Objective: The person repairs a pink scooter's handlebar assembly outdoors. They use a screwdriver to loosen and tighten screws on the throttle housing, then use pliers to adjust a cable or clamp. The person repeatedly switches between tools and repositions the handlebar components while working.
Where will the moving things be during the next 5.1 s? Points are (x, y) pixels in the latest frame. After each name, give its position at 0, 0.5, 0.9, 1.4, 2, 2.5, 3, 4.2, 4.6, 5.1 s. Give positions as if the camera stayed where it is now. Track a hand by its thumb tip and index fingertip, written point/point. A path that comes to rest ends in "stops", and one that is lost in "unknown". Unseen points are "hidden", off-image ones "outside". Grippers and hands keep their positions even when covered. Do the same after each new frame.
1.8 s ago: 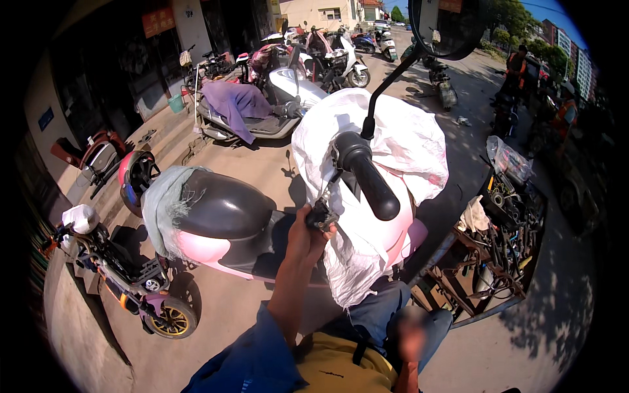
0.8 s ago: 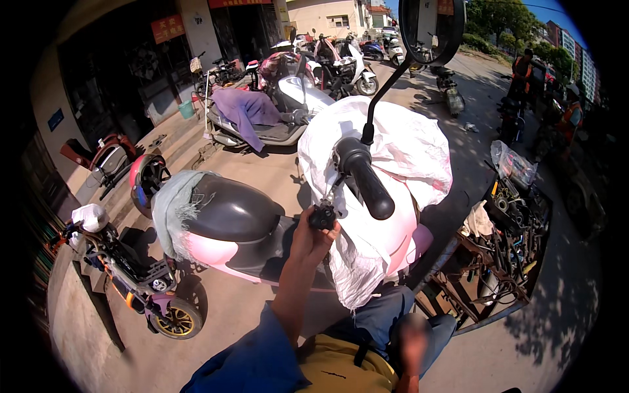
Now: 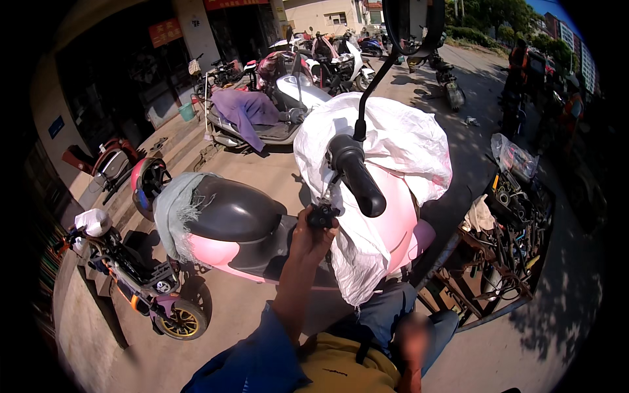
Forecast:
black brake master cylinder housing: (321, 215) (332, 221) (338, 217) (334, 217) (327, 210) (329, 200) (324, 202) hidden (308, 212) (316, 210)
red-handled pliers: hidden (436, 318) (506, 282) (530, 267) stops
T-handle socket wrench: hidden hidden hidden hidden hidden hidden hidden hidden (452, 319) (465, 317)
left hand: (306, 206)/(323, 206) (316, 212)/(331, 205) (329, 215)/(340, 204) (332, 230)/(342, 217) (319, 206)/(335, 199) (324, 195)/(341, 189) (321, 195)/(337, 190) (345, 196)/(345, 191) (321, 205)/(329, 198) (323, 202)/(329, 204)
right hand: (405, 332)/(407, 325) (432, 322)/(435, 319) (504, 282)/(513, 282) (533, 263)/(540, 260) unknown

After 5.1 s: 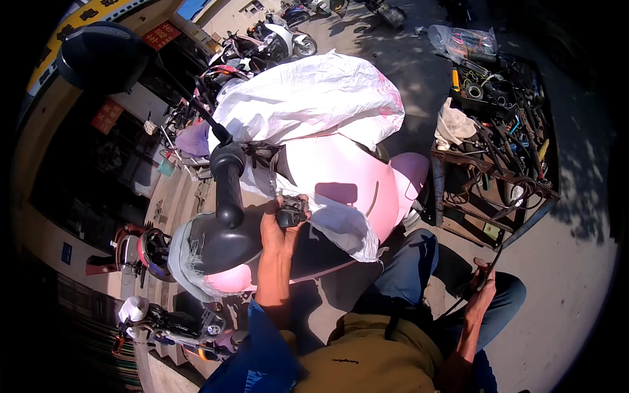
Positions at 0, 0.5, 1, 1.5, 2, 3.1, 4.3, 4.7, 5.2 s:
black brake master cylinder housing: (291, 212) (324, 209) (321, 209) (323, 208) (323, 209) (321, 207) (322, 209) (320, 214) (317, 217)
T-handle socket wrench: (496, 257) (470, 249) (389, 241) (355, 224) (368, 245) (347, 221) (366, 233) (400, 243) (420, 247)
left hand: (292, 203)/(302, 201) (309, 192)/(315, 190) (310, 195)/(315, 195) (312, 193)/(318, 193) (313, 196)/(317, 195) (311, 194)/(316, 194) (308, 198)/(315, 196) (306, 203)/(315, 203) (304, 206)/(312, 206)
right hand: (500, 277)/(484, 271) (448, 293)/(459, 278) (391, 299)/(396, 277) (378, 283)/(377, 267) (380, 287)/(375, 270) (381, 281)/(378, 265) (386, 283)/(386, 267) (411, 290)/(411, 276) (426, 293)/(427, 280)

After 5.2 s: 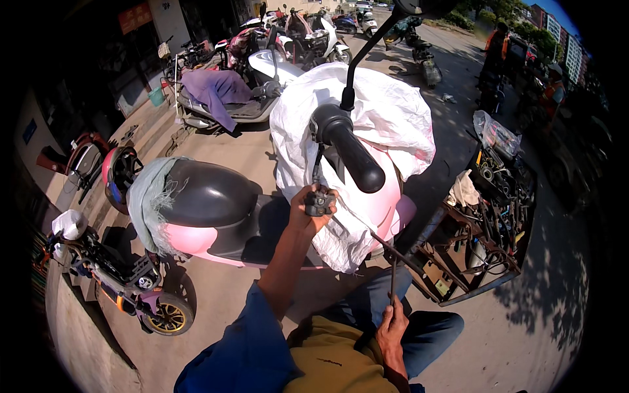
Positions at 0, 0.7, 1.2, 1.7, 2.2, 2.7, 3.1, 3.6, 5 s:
black brake master cylinder housing: (318, 202) (321, 202) (322, 205) (323, 204) (326, 202) (331, 200) (326, 200) (319, 201) (319, 200)
T-handle socket wrench: (394, 263) (418, 269) (434, 285) (434, 285) (434, 285) (434, 285) (434, 285) (434, 286) (440, 289)
left hand: (310, 187)/(318, 191) (310, 183)/(325, 187) (311, 188)/(327, 190) (310, 190)/(327, 190) (308, 187)/(323, 193) (312, 197)/(329, 191) (303, 196)/(324, 190) (294, 195)/(323, 187) (305, 185)/(327, 183)
right hand: (390, 306)/(392, 295) (403, 312)/(402, 305) (414, 317)/(412, 313) (413, 315)/(412, 312) (413, 315)/(411, 315) (413, 315)/(412, 313) (412, 316)/(412, 313) (413, 316)/(412, 313) (416, 321)/(417, 316)

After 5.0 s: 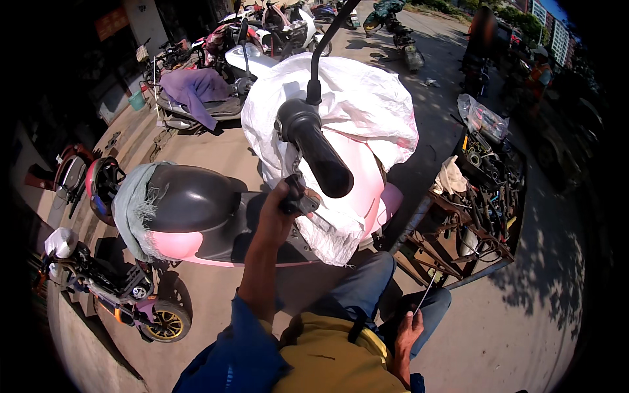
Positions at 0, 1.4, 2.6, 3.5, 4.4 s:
black brake master cylinder housing: (298, 198) (271, 188) (282, 183) (331, 183) (340, 176)
T-handle socket wrench: (432, 279) (521, 196) hidden hidden hidden
white woven plastic sack: (339, 108) (339, 108) (341, 148) (335, 142) (315, 136)
left hand: (281, 184)/(305, 180) (260, 179)/(268, 171) (270, 173)/(287, 165) (322, 180)/(330, 169) (352, 170)/(350, 157)
right hand: (410, 312)/(411, 307) (510, 234)/(515, 229) (401, 150)/(403, 147) (375, 162)/(402, 141) (370, 135)/(376, 128)

